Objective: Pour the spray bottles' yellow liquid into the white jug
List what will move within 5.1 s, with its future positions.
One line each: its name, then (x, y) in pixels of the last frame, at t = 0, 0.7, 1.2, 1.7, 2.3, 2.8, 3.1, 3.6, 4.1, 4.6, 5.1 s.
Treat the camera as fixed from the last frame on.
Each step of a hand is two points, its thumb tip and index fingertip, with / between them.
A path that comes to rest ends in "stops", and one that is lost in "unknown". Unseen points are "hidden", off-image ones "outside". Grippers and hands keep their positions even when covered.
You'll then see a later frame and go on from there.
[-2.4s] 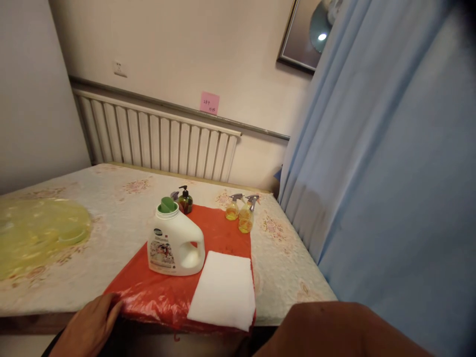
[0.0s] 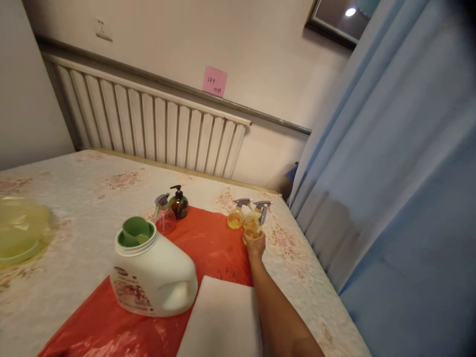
clear yellow spray bottle: (252, 232) (263, 259) outside outside outside outside outside outside outside outside outside
gray spray head with pale green trigger: (262, 214) (280, 229) outside outside outside outside outside outside outside outside outside
right hand: (246, 233)/(258, 231) (257, 260)/(271, 245) outside outside outside outside outside outside outside outside outside

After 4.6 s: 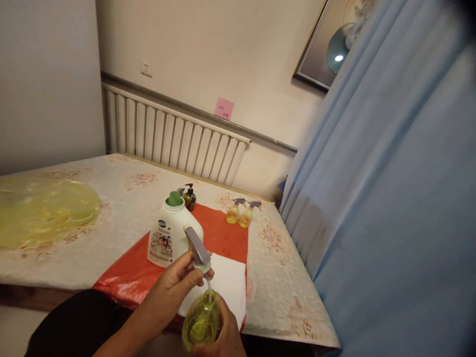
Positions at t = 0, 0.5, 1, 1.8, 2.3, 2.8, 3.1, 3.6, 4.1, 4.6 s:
clear yellow spray bottle: (202, 323) (205, 321) (216, 275) (201, 205) (198, 202) (198, 201) (197, 200) (196, 199) (195, 196) (193, 194)
gray spray head with pale green trigger: (198, 249) (163, 238) (107, 258) (105, 273) stops
left hand: (208, 267)/(210, 264) (173, 251)/(180, 240) (118, 267)/(117, 255) (111, 286)/(112, 275) (112, 285)/(120, 268) (110, 286)/(119, 266) (109, 285)/(120, 266) (110, 285)/(114, 274) (111, 284)/(115, 275) (109, 284)/(115, 271)
right hand: (191, 351)/(200, 305) (195, 347)/(203, 303) (211, 294)/(217, 254) (206, 214)/(201, 194) (207, 208)/(198, 191) (209, 205)/(199, 189) (209, 204)/(198, 189) (209, 200)/(197, 187) (208, 198)/(195, 185) (204, 196)/(192, 185)

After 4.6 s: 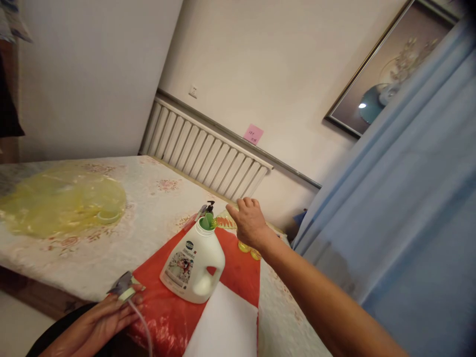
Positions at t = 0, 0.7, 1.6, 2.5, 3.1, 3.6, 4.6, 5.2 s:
clear yellow spray bottle: (229, 219) (228, 218) (234, 291) (234, 324) (231, 332) (230, 339) (230, 346) (233, 348)
gray spray head with pale green trigger: (123, 286) (123, 287) (161, 252) (232, 272) (238, 273) (238, 271) (241, 277) (246, 279)
left hand: (127, 301)/(134, 286) (126, 305)/(132, 289) (178, 268)/(179, 253) (243, 302)/(242, 283) (247, 298)/(245, 282) (243, 296)/(241, 280) (247, 298)/(241, 283) (247, 297)/(244, 278)
right hand: (241, 224)/(230, 209) (235, 220)/(228, 208) (228, 301)/(230, 275) (222, 353)/(233, 296) (219, 355)/(232, 296) outside/(232, 300) outside/(229, 309) outside/(229, 311)

